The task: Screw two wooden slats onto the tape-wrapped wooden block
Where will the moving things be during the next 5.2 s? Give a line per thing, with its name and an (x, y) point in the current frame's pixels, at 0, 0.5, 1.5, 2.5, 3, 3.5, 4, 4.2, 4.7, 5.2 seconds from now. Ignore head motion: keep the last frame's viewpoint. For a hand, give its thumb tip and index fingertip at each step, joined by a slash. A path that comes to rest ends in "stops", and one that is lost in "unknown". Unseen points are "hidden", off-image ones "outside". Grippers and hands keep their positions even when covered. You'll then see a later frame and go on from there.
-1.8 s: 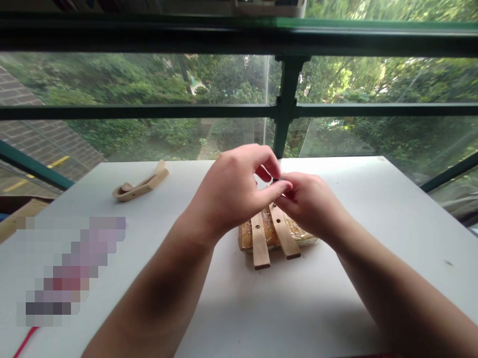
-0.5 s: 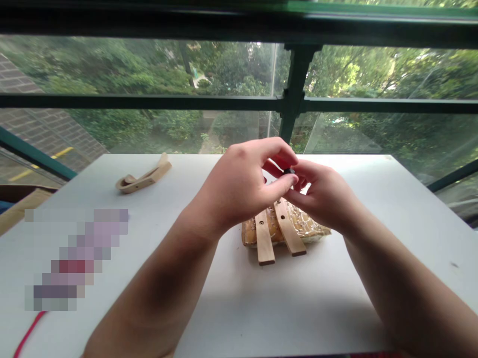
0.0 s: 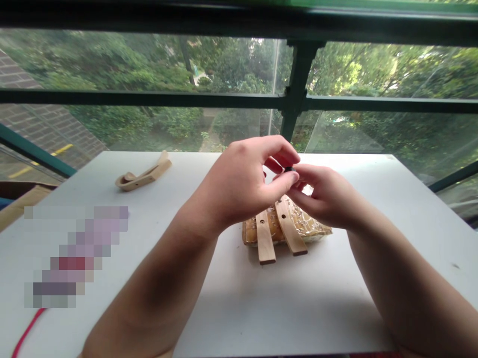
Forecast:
left hand: (290, 172)/(298, 168) (274, 185)/(281, 182) (271, 189)/(273, 185) (293, 179)/(299, 166) (281, 174)/(297, 164) (281, 176)/(306, 167) (285, 173)/(300, 168) (284, 174)/(304, 172) stops
right hand: (288, 191)/(286, 194) (290, 191)/(283, 188) (289, 190)/(284, 188) (282, 188)/(286, 193) (279, 193)/(285, 193) (287, 193)/(284, 192) (284, 190)/(286, 190) (282, 191)/(285, 189) (280, 194)/(283, 192) (287, 191)/(288, 186)

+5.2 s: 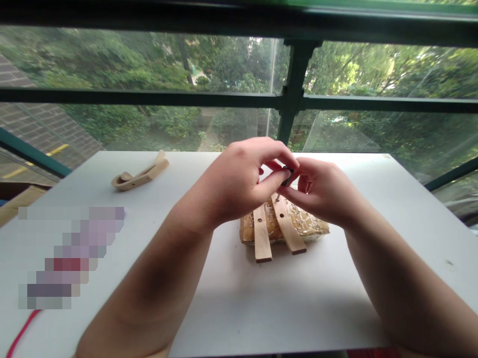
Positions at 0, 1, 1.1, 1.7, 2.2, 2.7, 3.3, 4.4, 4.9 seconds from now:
left hand: (281, 172)/(299, 171) (283, 172)/(298, 174) (284, 173)/(298, 174) (284, 176)/(299, 176) (287, 174)/(288, 173) (284, 174)/(289, 176) (269, 187)/(281, 182) (272, 185)/(281, 182) (265, 180)/(273, 167)
right hand: (283, 190)/(284, 185) (287, 190)/(280, 187) (286, 190)/(279, 186) (280, 190)/(274, 183) (277, 187)/(280, 190) (282, 191)/(281, 193) (282, 189)/(288, 184) (281, 186)/(288, 185) (278, 187)/(279, 185)

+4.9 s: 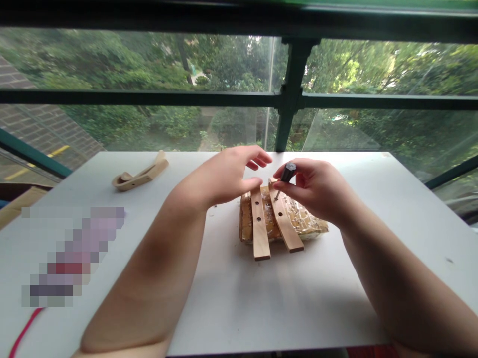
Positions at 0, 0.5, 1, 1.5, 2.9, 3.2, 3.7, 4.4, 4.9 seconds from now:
left hand: (263, 180)/(272, 166) (289, 175)/(293, 169) (288, 171)/(291, 170) (284, 172)/(293, 172) (282, 173)/(291, 171) (287, 172)/(291, 169) (290, 174)/(296, 174) (280, 175)/(290, 173) (287, 176)/(289, 176)
right hand: (277, 186)/(278, 184) (279, 182)/(279, 185) (276, 185)/(278, 188) (286, 188)/(268, 180) (283, 186)/(281, 183) (281, 180)/(294, 179) (280, 183)/(281, 183) (284, 186)/(281, 184) (273, 187)/(281, 186)

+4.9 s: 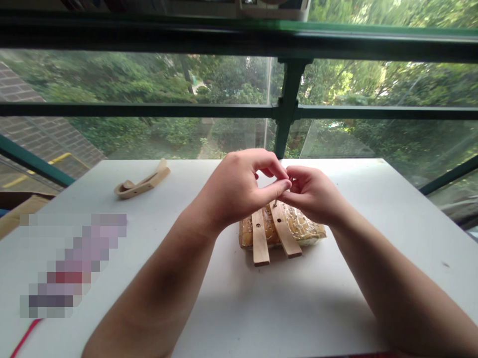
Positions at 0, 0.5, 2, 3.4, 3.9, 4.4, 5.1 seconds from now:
left hand: (284, 184)/(287, 184) (279, 184)/(285, 184) (279, 181)/(281, 183) (284, 185)/(286, 180) (275, 182)/(284, 180) stops
right hand: (271, 195)/(279, 193) (276, 196)/(264, 192) (287, 196)/(280, 199) (274, 194)/(279, 188) (279, 195)/(274, 193) (271, 192)/(281, 190) (280, 198)/(271, 195)

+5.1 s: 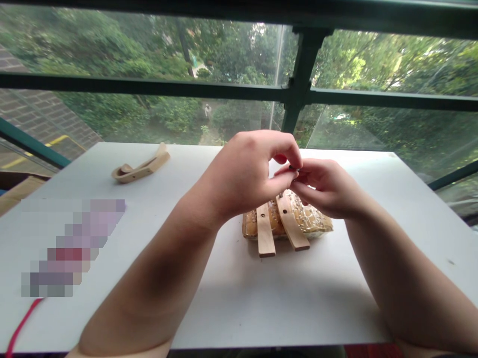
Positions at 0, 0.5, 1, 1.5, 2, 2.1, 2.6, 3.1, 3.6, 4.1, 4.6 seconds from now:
small black-handled screwdriver: (291, 176) (292, 173) (295, 176) (296, 174) (294, 174) (294, 175) (292, 178) (296, 176) (299, 170) (297, 172) (295, 172)
left hand: (289, 169)/(298, 171) (271, 161)/(297, 158) (277, 187)/(283, 183) (276, 182)/(282, 181) (276, 181)/(284, 180) (275, 182)/(283, 182) (279, 185)/(283, 184) (278, 185)/(283, 186) (274, 184)/(282, 188) (273, 185)/(280, 188) (273, 186)/(279, 191)
right hand: (289, 188)/(280, 184) (281, 185)/(288, 178) (281, 187)/(284, 185) (282, 183)/(286, 183) (298, 184)/(282, 167) (304, 185)/(279, 166) (302, 184)/(280, 172) (286, 182)/(300, 182) (289, 174)/(291, 173) (301, 178)/(294, 173) (295, 176)/(291, 171)

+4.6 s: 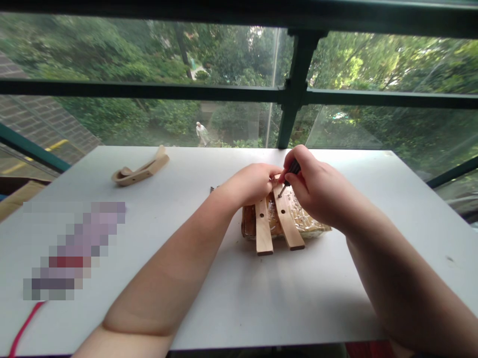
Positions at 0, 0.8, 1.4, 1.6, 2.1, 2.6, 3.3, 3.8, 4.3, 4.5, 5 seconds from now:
left hand: (271, 186)/(277, 192) (273, 185)/(280, 189) (275, 185)/(280, 187) (276, 186)/(281, 184) (277, 187)/(285, 182) (276, 188)/(284, 184) (276, 189)/(284, 184) (275, 189)/(281, 185) (272, 187)/(277, 191) stops
right hand: (292, 176)/(288, 171) (282, 179)/(284, 180) (298, 183)/(281, 169) (294, 186)/(285, 178) (287, 182)/(297, 177) (291, 190)/(285, 181) (288, 189)/(285, 185) (281, 185)/(287, 187) (281, 182)/(289, 182) (286, 180)/(280, 162) (299, 186)/(278, 172)

